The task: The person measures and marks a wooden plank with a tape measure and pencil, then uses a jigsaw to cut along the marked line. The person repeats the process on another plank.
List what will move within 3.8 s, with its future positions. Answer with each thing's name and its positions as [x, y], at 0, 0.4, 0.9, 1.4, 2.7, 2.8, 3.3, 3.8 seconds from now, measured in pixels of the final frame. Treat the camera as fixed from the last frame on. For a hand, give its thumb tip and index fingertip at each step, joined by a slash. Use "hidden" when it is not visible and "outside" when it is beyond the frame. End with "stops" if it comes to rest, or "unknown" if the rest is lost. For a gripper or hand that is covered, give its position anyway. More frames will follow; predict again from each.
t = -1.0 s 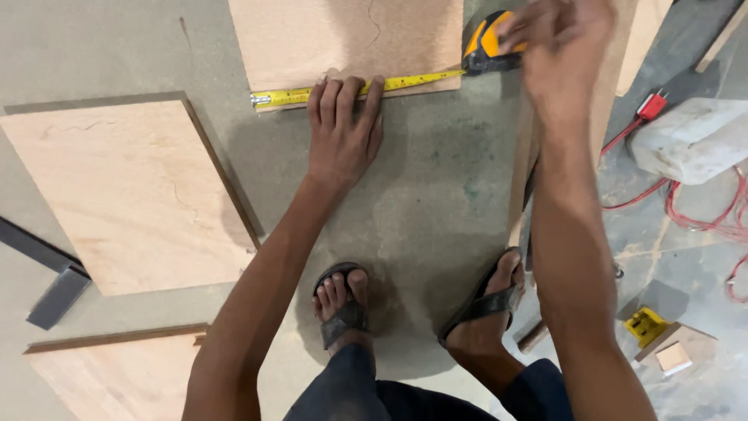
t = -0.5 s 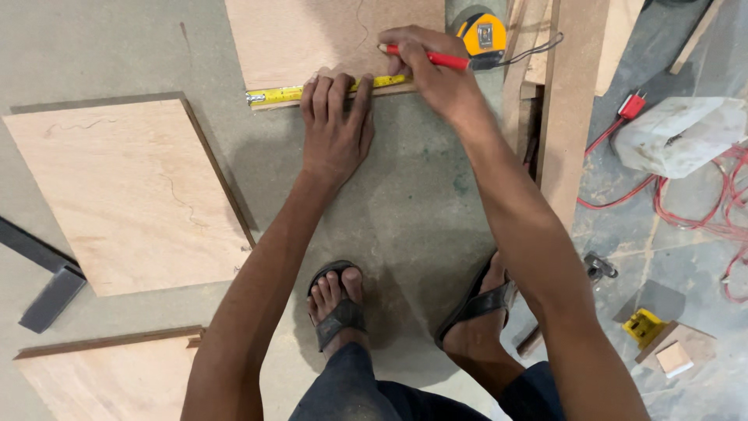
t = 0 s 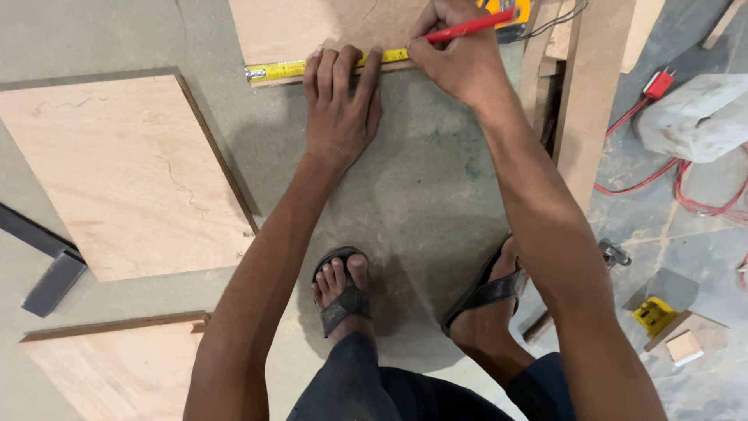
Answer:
yellow and black tape measure: [505, 16] [505, 16] [505, 16] [505, 16] [449, 146] [434, 192] [414, 252] [414, 252]
red pencil: [465, 28] [454, 29] [440, 30] [442, 27] [482, 157] [461, 198] [425, 217] [459, 169]
black metal try square: [44, 246] [44, 246] [44, 246] [44, 246] [44, 246] [44, 246] [38, 216] [297, 135]
left hand: [376, 90]/[375, 51] [370, 93]/[373, 53] [369, 88]/[374, 49] [370, 85]/[373, 49] [254, 149]/[241, 117] [159, 190]/[88, 169] [70, 280]/[41, 275] [224, 213]/[215, 186]
right hand: [414, 39]/[419, 37] [422, 31]/[432, 50] [424, 34]/[434, 50] [424, 30]/[434, 47] [450, 161]/[458, 109] [436, 205]/[439, 158] [396, 207]/[400, 186] [449, 140]/[440, 119]

